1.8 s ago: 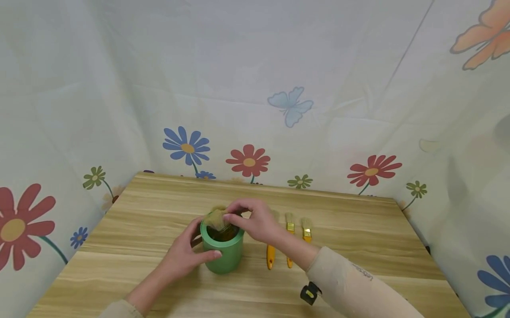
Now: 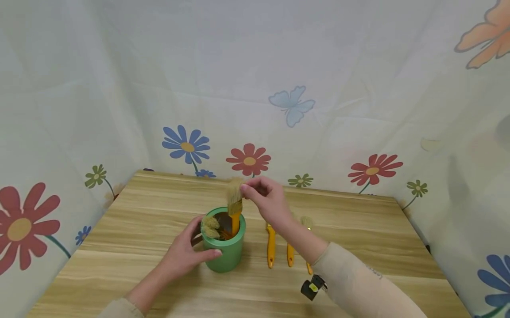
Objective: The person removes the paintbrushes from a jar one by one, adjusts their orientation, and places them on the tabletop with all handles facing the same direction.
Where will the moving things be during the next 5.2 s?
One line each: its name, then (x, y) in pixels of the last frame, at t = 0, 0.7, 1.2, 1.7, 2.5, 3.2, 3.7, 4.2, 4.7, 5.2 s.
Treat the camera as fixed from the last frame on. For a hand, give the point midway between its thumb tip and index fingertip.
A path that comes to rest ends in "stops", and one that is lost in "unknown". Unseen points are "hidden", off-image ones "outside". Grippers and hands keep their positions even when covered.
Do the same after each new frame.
wide yellow-handled paintbrush: (235, 211) (252, 190) (277, 198) (300, 211) (323, 232) (325, 244) stops
right hand: (238, 188) (259, 159) (281, 163) (306, 174) (324, 198) (323, 212) (322, 217) (322, 210) (311, 201) (283, 200)

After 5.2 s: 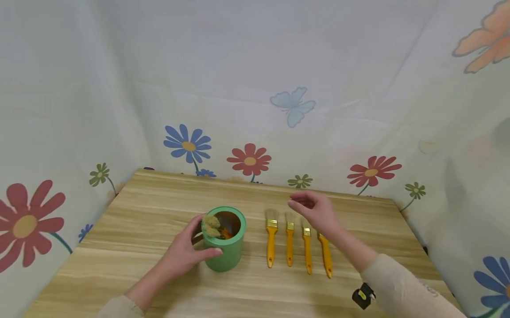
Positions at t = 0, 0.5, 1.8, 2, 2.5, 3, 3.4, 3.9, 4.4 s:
narrow yellow-handled paintbrush: (220, 230) (220, 230) (220, 230) (220, 230) (216, 220) (218, 219) (218, 220) (218, 220) (218, 216)
right hand: (284, 200) (253, 200) (213, 217) (211, 218) (208, 215) (210, 212) (211, 213) (210, 215) (209, 205)

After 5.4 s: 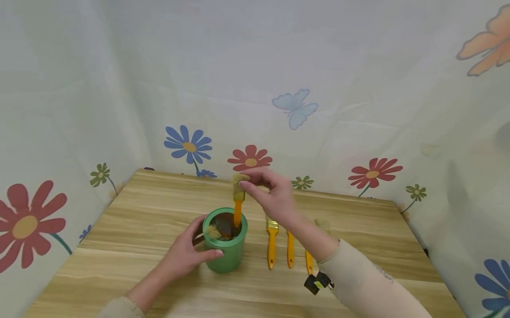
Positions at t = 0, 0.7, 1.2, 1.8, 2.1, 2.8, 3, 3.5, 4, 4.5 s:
narrow yellow-handled paintbrush: (238, 202) (266, 200) (287, 210) (314, 218) (327, 221) (344, 234) (346, 238) (347, 245) (347, 247) (342, 251)
right hand: (237, 181) (269, 176) (287, 185) (313, 192) (326, 195) (340, 204) (340, 208) (335, 214) (335, 217) (333, 220)

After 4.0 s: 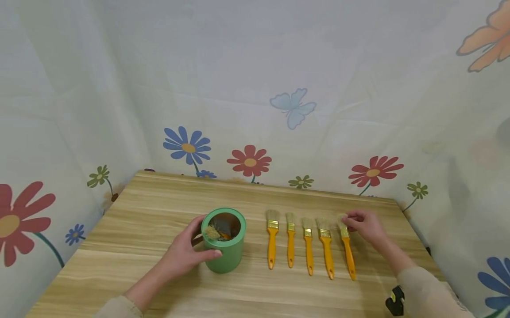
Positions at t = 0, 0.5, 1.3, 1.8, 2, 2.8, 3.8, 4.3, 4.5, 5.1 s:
narrow yellow-handled paintbrush: (347, 246) (342, 251) (346, 250) (348, 257) stops
right hand: (335, 216) (333, 220) (337, 223) (334, 211) (325, 204) (281, 200) (224, 223) (214, 225) (213, 229) (208, 236)

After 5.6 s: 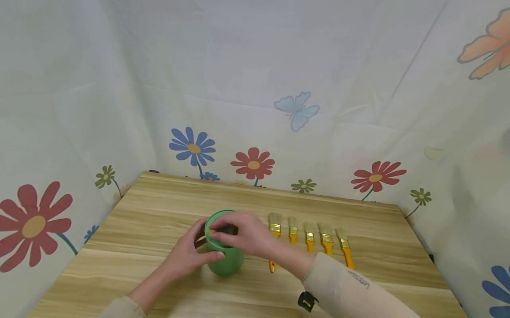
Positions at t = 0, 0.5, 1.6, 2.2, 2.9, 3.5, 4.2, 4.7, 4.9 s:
narrow yellow-handled paintbrush: (218, 237) (221, 231) (238, 205) (268, 197) (310, 210) (340, 230) (367, 241) (366, 250) (365, 252)
right hand: (208, 232) (211, 223) (247, 178) (277, 168) (314, 180) (340, 197) (361, 209) (356, 218) (355, 220)

